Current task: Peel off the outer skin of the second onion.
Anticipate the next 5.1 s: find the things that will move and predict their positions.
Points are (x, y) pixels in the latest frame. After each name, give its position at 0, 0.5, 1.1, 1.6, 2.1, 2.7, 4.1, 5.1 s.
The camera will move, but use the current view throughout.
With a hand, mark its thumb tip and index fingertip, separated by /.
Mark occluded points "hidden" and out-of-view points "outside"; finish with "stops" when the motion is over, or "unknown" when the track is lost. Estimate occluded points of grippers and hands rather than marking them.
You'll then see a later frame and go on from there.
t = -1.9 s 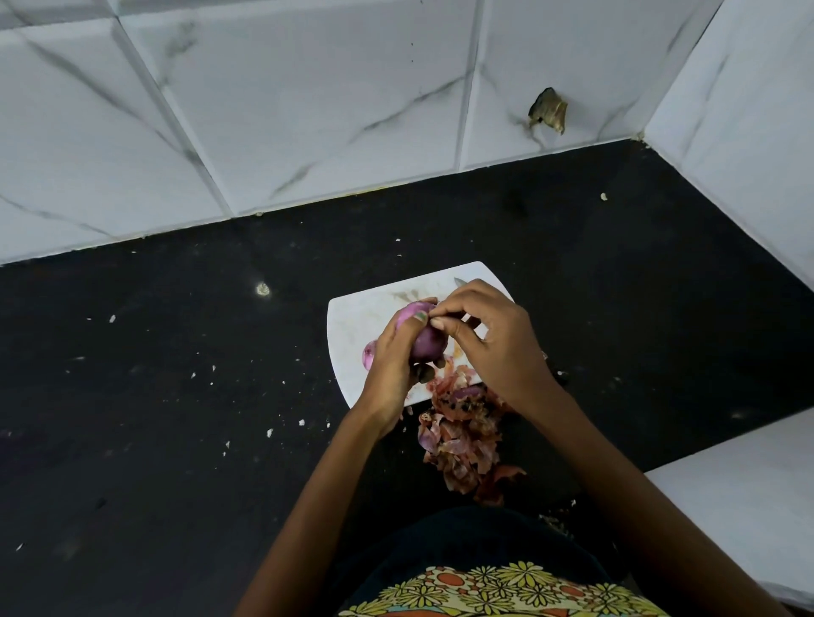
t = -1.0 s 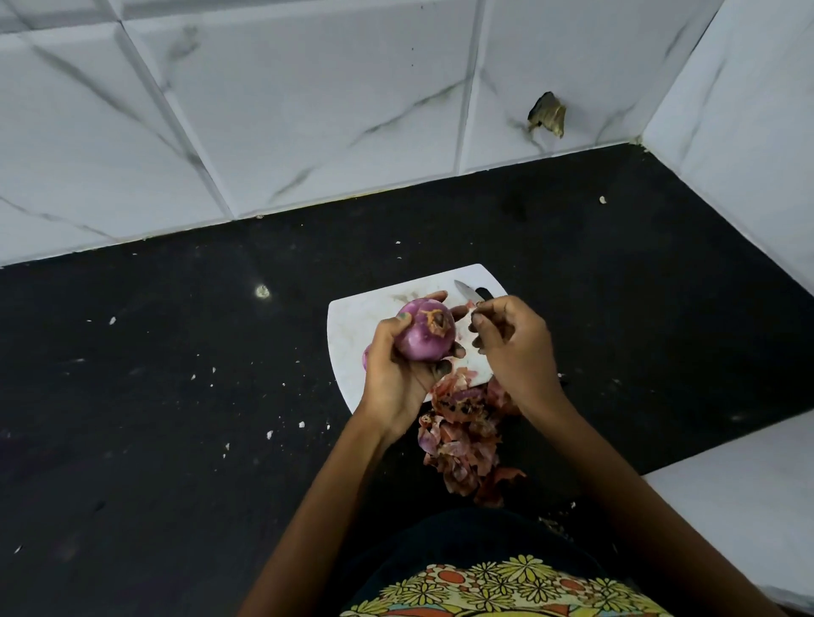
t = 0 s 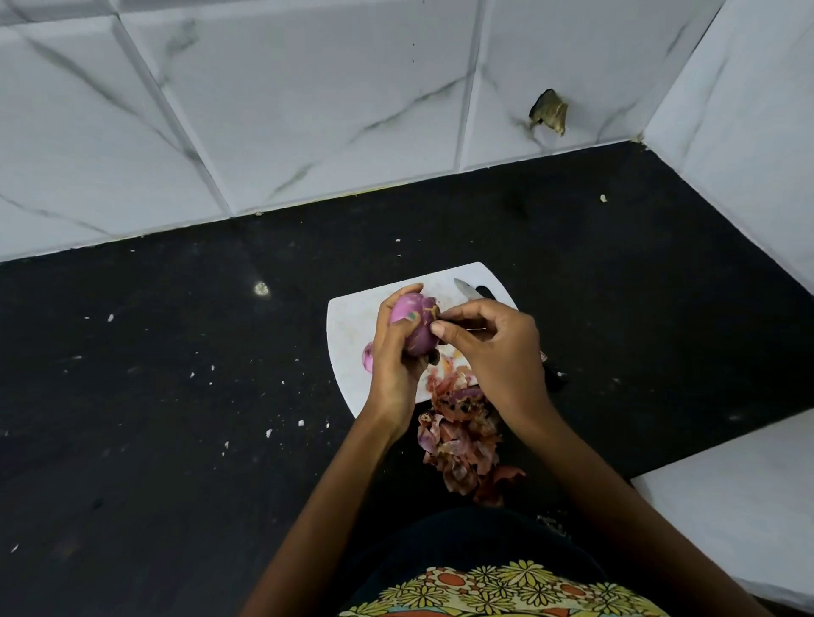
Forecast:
large red onion: (416, 323) (417, 327) (437, 335) (431, 337) (425, 336) (426, 346) (421, 326) (427, 329)
left hand: (416, 316)/(429, 291) (412, 308)/(431, 302) (436, 325)/(464, 334) (421, 319)/(460, 337) (421, 326)/(450, 341) (424, 330)/(444, 334) (431, 338)/(433, 312) (432, 321)/(442, 307)
right hand: (434, 322)/(437, 311) (437, 323)/(436, 314) (450, 315)/(475, 302) (469, 291)/(488, 286) (462, 346)/(448, 335) (438, 326)/(429, 316) (453, 309)/(447, 286) (444, 313)/(437, 310)

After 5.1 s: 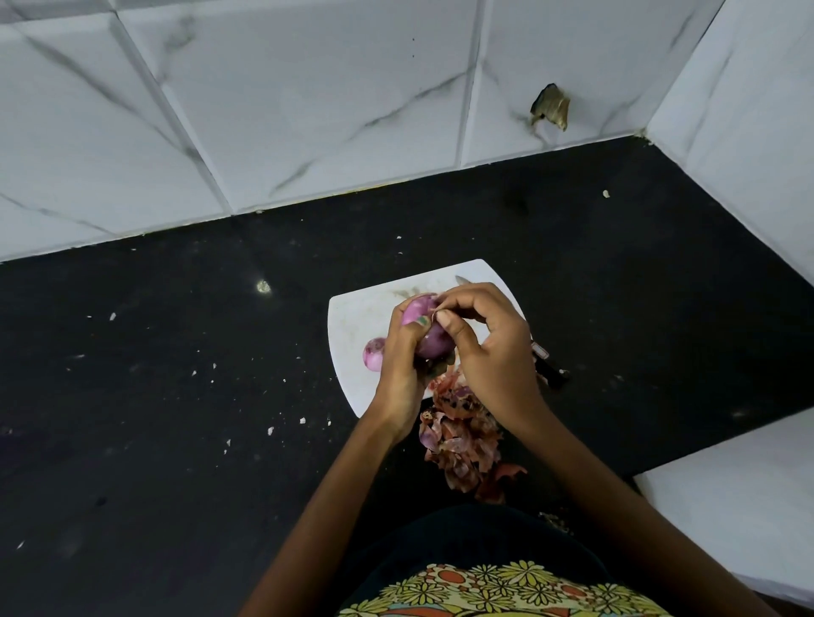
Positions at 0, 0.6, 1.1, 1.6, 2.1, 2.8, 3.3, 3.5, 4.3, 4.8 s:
large red onion: (427, 327) (422, 326) (420, 330) (421, 333) (418, 331) (423, 333) (416, 330) (416, 332) (392, 332) (418, 347)
left hand: (433, 319)/(443, 304) (418, 318)/(434, 305) (419, 318)/(433, 307) (426, 320)/(439, 310) (420, 318)/(431, 307) (420, 319)/(431, 301) (406, 314)/(421, 301) (410, 306)/(423, 303) (391, 320)/(414, 316) (423, 327)/(452, 326)
right hand: (445, 311)/(437, 307) (466, 312)/(468, 334) (440, 319)/(432, 309) (443, 317)/(439, 314) (441, 322)/(437, 315) (446, 312)/(443, 306) (488, 318)/(477, 335) (458, 346)/(466, 356) (444, 329)/(437, 317) (400, 333)/(400, 317)

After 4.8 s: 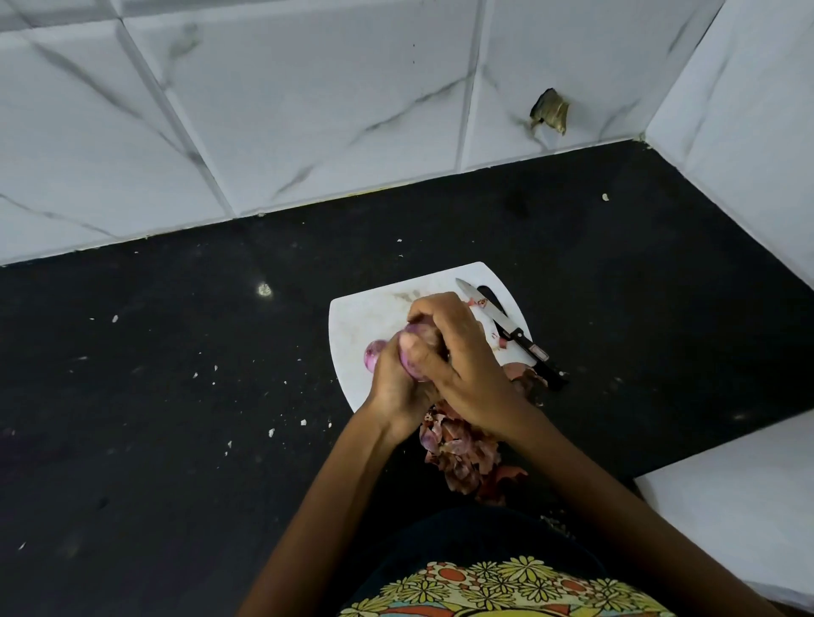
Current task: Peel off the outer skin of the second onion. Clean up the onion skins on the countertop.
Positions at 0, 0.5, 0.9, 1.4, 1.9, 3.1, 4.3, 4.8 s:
large red onion: (418, 349) (409, 347) (408, 349) (409, 347) (418, 340) (374, 304) (373, 316) (373, 316)
left hand: (423, 329)/(452, 328) (415, 335)/(456, 339) (417, 333)/(454, 342) (417, 341)/(454, 353) (394, 319)/(451, 342) (354, 332)/(352, 289) (423, 318)/(421, 298) (457, 326)/(449, 306)
right hand: (401, 334)/(401, 318) (406, 378)/(400, 313) (426, 319)/(402, 306) (418, 370)/(409, 300) (416, 355)/(416, 310) (373, 322)/(380, 280) (432, 368)/(429, 336) (520, 339)/(527, 333)

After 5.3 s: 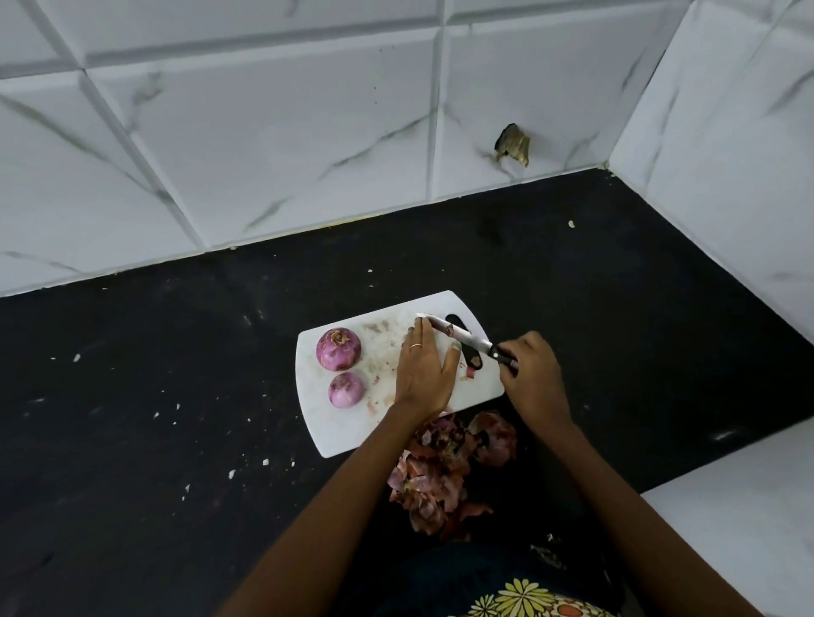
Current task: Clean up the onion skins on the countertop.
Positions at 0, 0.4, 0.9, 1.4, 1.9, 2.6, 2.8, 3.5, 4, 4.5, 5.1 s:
pile of onion skins: (439, 472) (439, 472) (439, 472) (439, 472) (439, 472) (439, 472) (439, 472) (439, 472) (449, 470) (448, 451) (437, 450)
left hand: (451, 343)/(422, 316) (486, 370)/(452, 332) (474, 359)/(467, 339) (470, 363)/(470, 365) (423, 369)/(420, 341) (410, 373)/(395, 348) (415, 374)/(410, 348) (408, 384)/(400, 355) (416, 421)/(409, 383) (437, 440)/(414, 394) (428, 426)/(421, 391)
right hand: (504, 362)/(500, 352) (492, 358)/(491, 351) (505, 357)/(505, 342) (493, 349)/(490, 340) (449, 362)/(439, 339) (412, 376)/(403, 345) (432, 393)/(408, 384) (450, 385)/(434, 372) (527, 386)/(511, 369) (461, 428)/(478, 391) (424, 424)/(435, 386)

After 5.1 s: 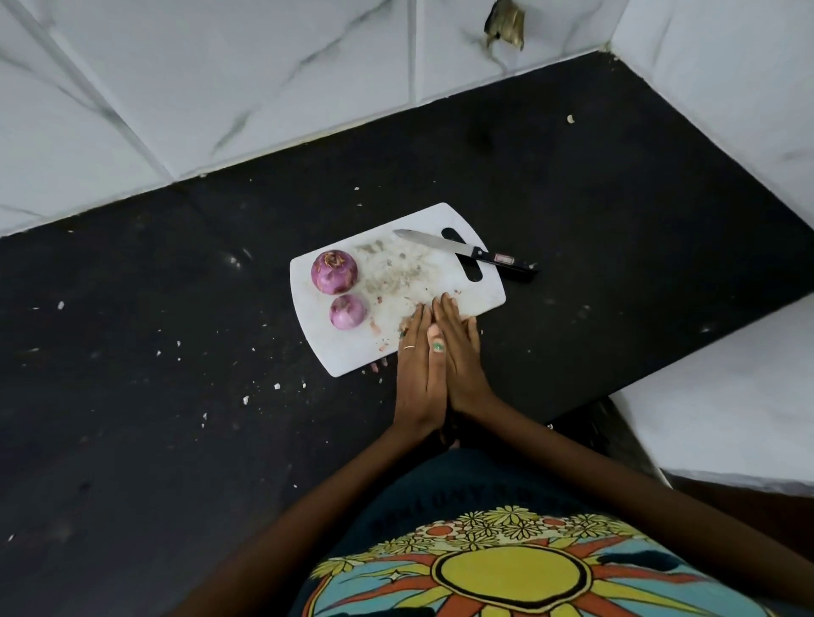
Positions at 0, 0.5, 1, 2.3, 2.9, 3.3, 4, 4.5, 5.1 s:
pile of onion skins: (441, 363) (434, 337) (421, 297) (770, 484) (605, 469) (567, 454) hidden hidden hidden
left hand: (434, 335)/(423, 305) (419, 306)/(433, 292) (413, 265)/(431, 256) (767, 430)/(801, 439) (608, 441)/(613, 456) (573, 418)/(577, 440) (570, 433)/(566, 437) (693, 421)/(703, 419) outside
right hand: (430, 334)/(437, 299) (436, 306)/(429, 297) (425, 257)/(409, 262) (810, 469)/(796, 442) (623, 462)/(614, 459) (589, 447)/(577, 453) (580, 450)/(575, 449) (690, 434)/(690, 421) outside

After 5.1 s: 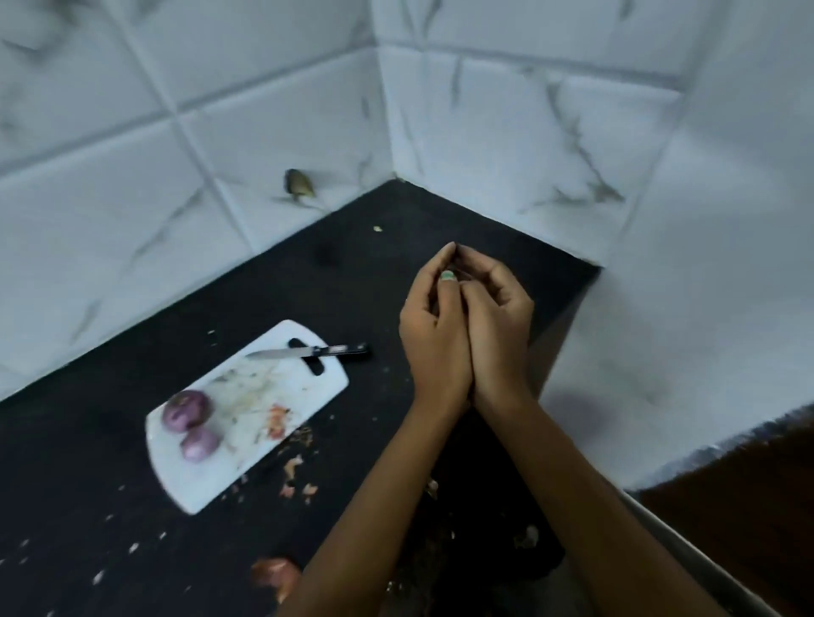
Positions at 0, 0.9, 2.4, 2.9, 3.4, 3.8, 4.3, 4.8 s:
white cutting board: (244, 408) (244, 408) (244, 408) (244, 408) (244, 408) (251, 403) (245, 396) (230, 397)
left hand: (444, 279)/(453, 246) (233, 486)/(215, 458) (197, 472)/(207, 447) (198, 472)/(212, 449) (197, 472)/(212, 449) (229, 478)/(227, 456) (224, 475)/(226, 455) (184, 517)/(200, 485)
right hand: (460, 284)/(452, 251) (279, 417)/(293, 380) (230, 478)/(219, 445) (261, 455)/(266, 404) (262, 448)/(271, 402) (297, 427)/(288, 423) (315, 412)/(299, 410) (269, 465)/(290, 420)

